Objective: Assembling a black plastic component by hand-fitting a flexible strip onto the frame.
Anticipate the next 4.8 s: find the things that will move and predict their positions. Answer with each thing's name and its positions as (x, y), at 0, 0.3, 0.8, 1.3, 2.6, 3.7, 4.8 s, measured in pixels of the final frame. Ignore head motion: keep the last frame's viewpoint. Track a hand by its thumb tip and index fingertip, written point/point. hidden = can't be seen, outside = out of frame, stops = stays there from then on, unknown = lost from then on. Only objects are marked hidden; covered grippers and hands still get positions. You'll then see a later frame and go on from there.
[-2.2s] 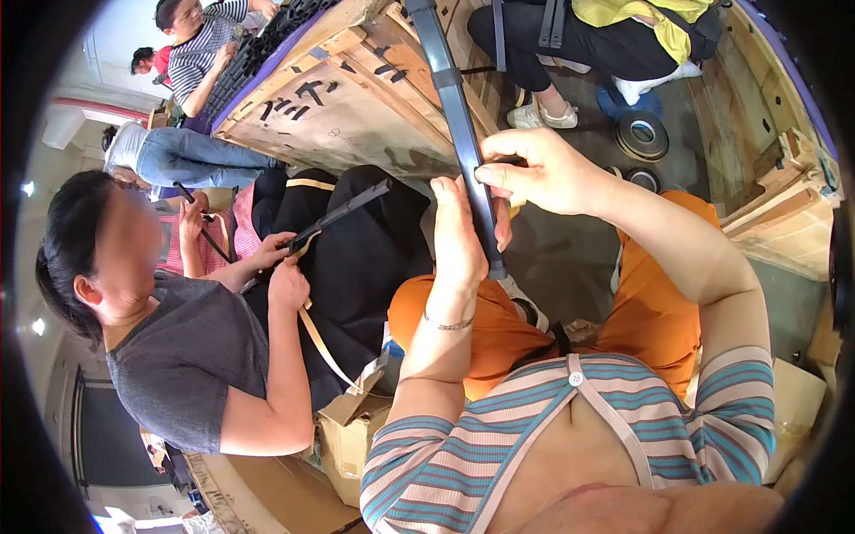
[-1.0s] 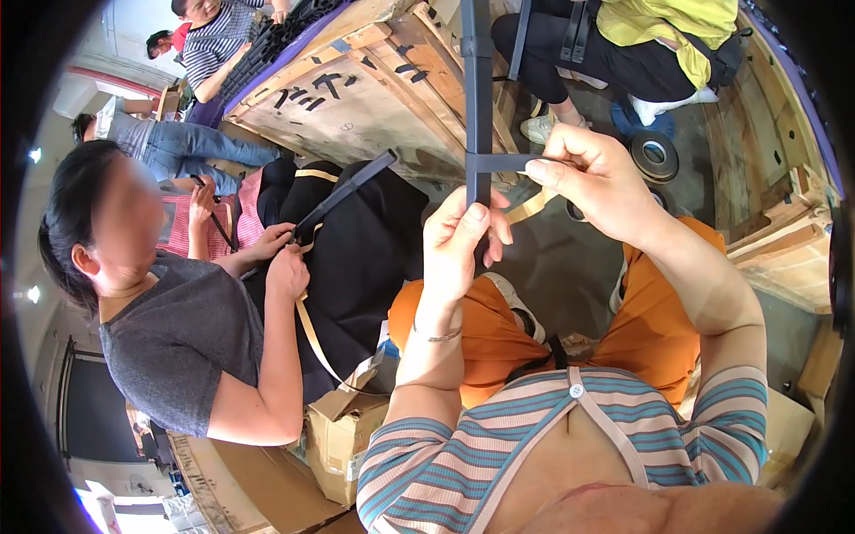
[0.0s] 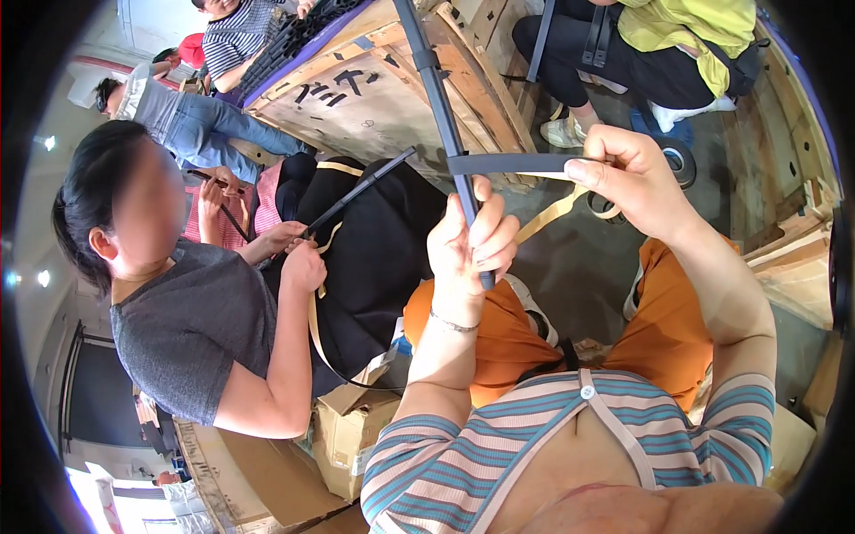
long black plastic bar: (444, 117) (444, 127) (444, 137) (465, 139) (487, 144) (536, 145) (522, 81)
black foam tape roll with yellow backing: (592, 190) (592, 197) (586, 188) (509, 183) (516, 190) (512, 151) (540, 130)
left hand: (445, 191)/(481, 190) (433, 189)/(468, 228) (422, 199)/(452, 250) (442, 203)/(478, 263) (473, 196)/(518, 236) (504, 192)/(547, 245) (541, 214)/(540, 234)
right hand: (569, 166)/(608, 180) (567, 174)/(610, 185) (561, 170)/(608, 174) (513, 206)/(508, 179) (522, 184)/(518, 185) (520, 177)/(516, 175) (525, 165)/(520, 153)

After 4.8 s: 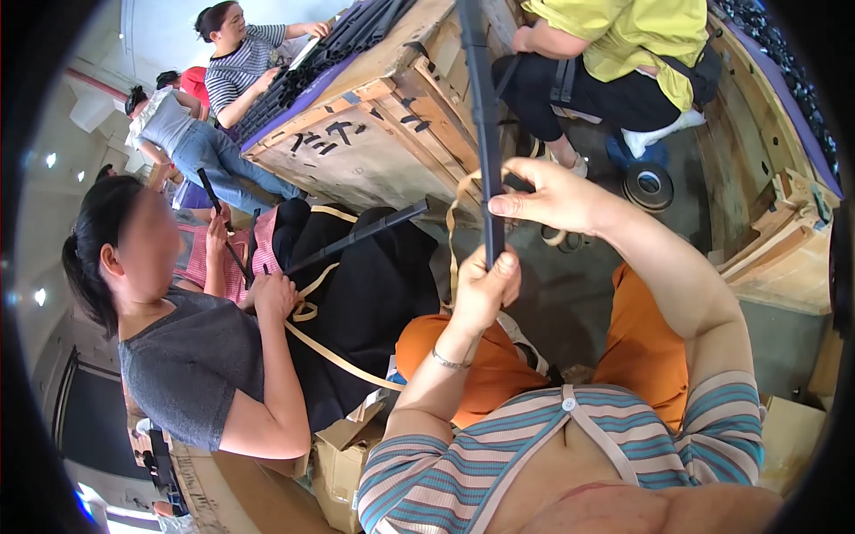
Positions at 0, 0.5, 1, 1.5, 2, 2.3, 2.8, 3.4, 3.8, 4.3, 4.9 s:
long black plastic bar: (488, 133) (295, 44) (295, 49) hidden hidden hidden hidden hidden hidden hidden hidden
long black plastic bar: hidden hidden hidden hidden hidden (367, 16) (337, 37) (360, 59) (359, 66) (514, 86) (500, 122)
black foam tape roll with yellow backing: (505, 176) (534, 217) (549, 215) (537, 213) (552, 217) (552, 219) (555, 225) (530, 224) (540, 202) (542, 177) (574, 224)
left hand: (509, 252)/(512, 269) (341, 73)/(343, 83) (288, 56)/(292, 69) (286, 55)/(282, 69) (357, 29)/(347, 35) (357, 36)/(355, 41) (338, 54)/(333, 63) (355, 85)/(359, 99) (399, 146)/(408, 157) (517, 158)/(516, 149) (541, 200)/(539, 198)
right hand: (492, 209)/(490, 198) (533, 233)/(536, 222) (551, 229)/(548, 222) (538, 225)/(537, 219) (553, 232)/(552, 222) (553, 233)/(552, 223) (557, 239)/(554, 228) (538, 226)/(541, 226) (540, 194)/(547, 197) (546, 178)/(551, 193) (558, 205)/(553, 218)

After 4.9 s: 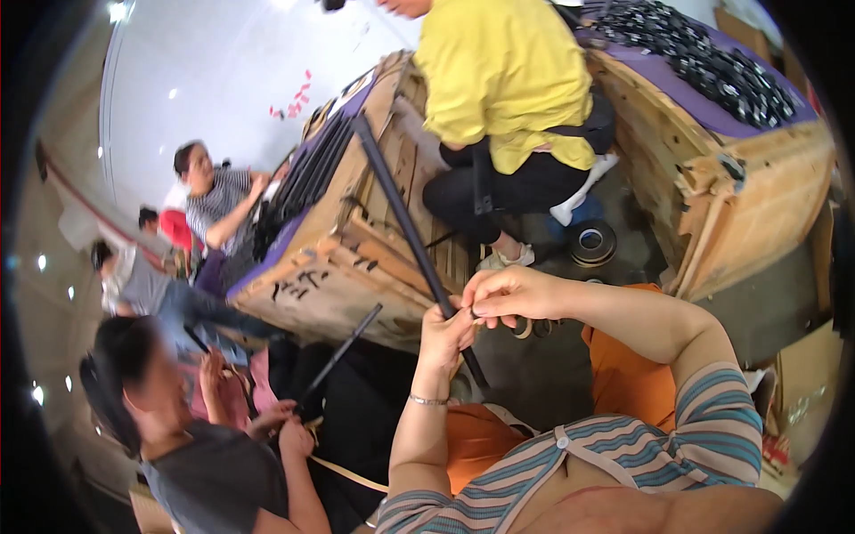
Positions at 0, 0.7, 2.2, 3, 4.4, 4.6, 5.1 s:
long black plastic bar: (421, 254) (426, 299) (434, 301) (435, 299) (429, 294) (432, 295) (438, 294)
black foam tape roll with yellow backing: (497, 318) (457, 288) (447, 273) (451, 273) (464, 285) stops
left hand: (470, 306)/(469, 305) (427, 311)/(444, 317) (439, 316)/(453, 325) (453, 323)/(453, 326) (432, 325)/(437, 338) (435, 327)/(439, 339) (440, 328)/(444, 340)
right hand: (478, 309)/(480, 319) (444, 273)/(448, 278) (428, 261)/(434, 264) (428, 264)/(437, 259) (452, 270)/(458, 272) (445, 270)/(450, 273) (444, 267)/(448, 269)

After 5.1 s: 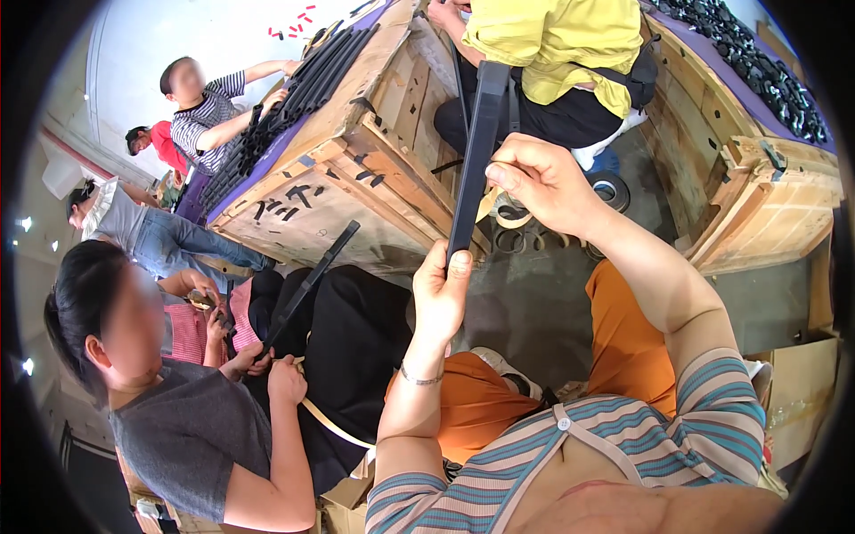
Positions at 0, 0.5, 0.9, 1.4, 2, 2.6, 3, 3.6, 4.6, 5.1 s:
long black plastic bar: (466, 211) (468, 202) (447, 207) (443, 193) (471, 204) (481, 208) (495, 206) (521, 214) (441, 240) (461, 240)
black foam tape roll with yellow backing: (505, 200) (504, 191) (512, 183) (501, 187) (519, 209) (544, 206) (546, 193) (577, 197) (506, 190) (512, 197)
left hand: (466, 251)/(466, 267) (467, 226)/(479, 248) (453, 219)/(462, 227) (448, 207)/(454, 209) (469, 231)/(466, 225) (475, 222)/(493, 230) (487, 219)/(509, 230) (545, 222)/(533, 212) (432, 254)/(465, 251) (441, 244)/(483, 261)
right hand: (491, 174)/(492, 179) (480, 152)/(492, 164) (489, 154)/(493, 164) (484, 139)/(480, 148) (500, 157)/(496, 165) (515, 166)/(520, 176) (527, 158)/(529, 170) (551, 155)/(552, 169) (488, 180)/(511, 182) (492, 177)/(515, 182)

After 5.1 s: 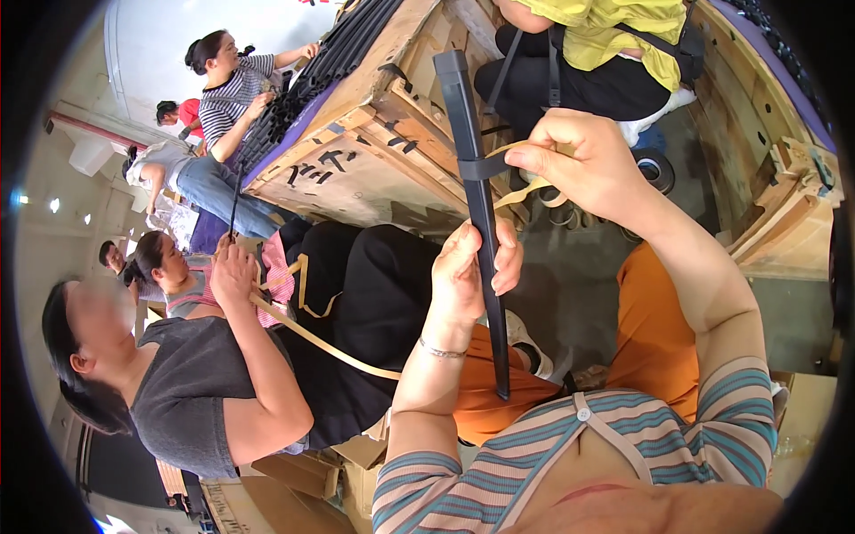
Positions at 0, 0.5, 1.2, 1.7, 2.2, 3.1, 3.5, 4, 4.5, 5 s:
long black plastic bar: (484, 220) (497, 214) (497, 232) (519, 206) (438, 187) (471, 190) (473, 180) stops
black foam tape roll with yellow backing: (541, 178) (533, 166) (487, 162) (525, 165) (536, 217) (534, 270) (522, 224) (529, 223) stops
left hand: (462, 224)/(507, 244) (480, 218)/(521, 231) (469, 227)/(506, 260) (508, 251)/(546, 288) (489, 232)/(484, 228) (499, 247)/(501, 251) (477, 233)/(489, 236) stops
right hand: (520, 154)/(546, 161) (513, 159)/(509, 158) (483, 157)/(466, 165) (511, 140)/(490, 140) (524, 200)/(512, 210) (510, 248)/(513, 268) (502, 189)/(502, 201) (488, 189)/(493, 193) stops

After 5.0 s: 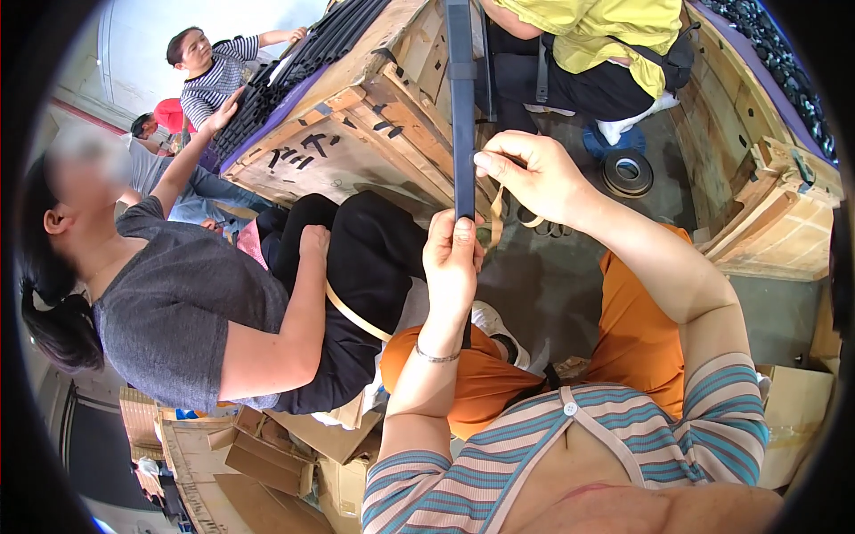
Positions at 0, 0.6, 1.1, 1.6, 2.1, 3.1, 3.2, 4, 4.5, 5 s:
long black plastic bar: (464, 160) (463, 161) (473, 159) (484, 145) (504, 168) (454, 172) (453, 174) (425, 165) (425, 169) (426, 175)
black foam tape roll with yellow backing: (518, 203) (518, 203) (527, 203) (526, 201) (544, 192) (524, 194) (524, 197) (524, 197) (526, 212) (535, 200)
left hand: (465, 219)/(477, 223) (464, 219)/(477, 223) (472, 219)/(484, 223) (481, 212)/(485, 213) (503, 219)/(506, 201) (462, 244)/(470, 233) (459, 248)/(471, 239) (440, 230)/(444, 223) (441, 224)/(426, 227) (432, 241)/(440, 235)
right hand: (478, 163)/(482, 169) (478, 167)/(482, 172) (489, 162)/(492, 169) (500, 130)/(496, 135) (517, 133)/(514, 139) (512, 180)/(517, 189) (512, 182)/(515, 192) (510, 182)/(516, 193) (515, 201)/(521, 205) (521, 183)/(524, 195)

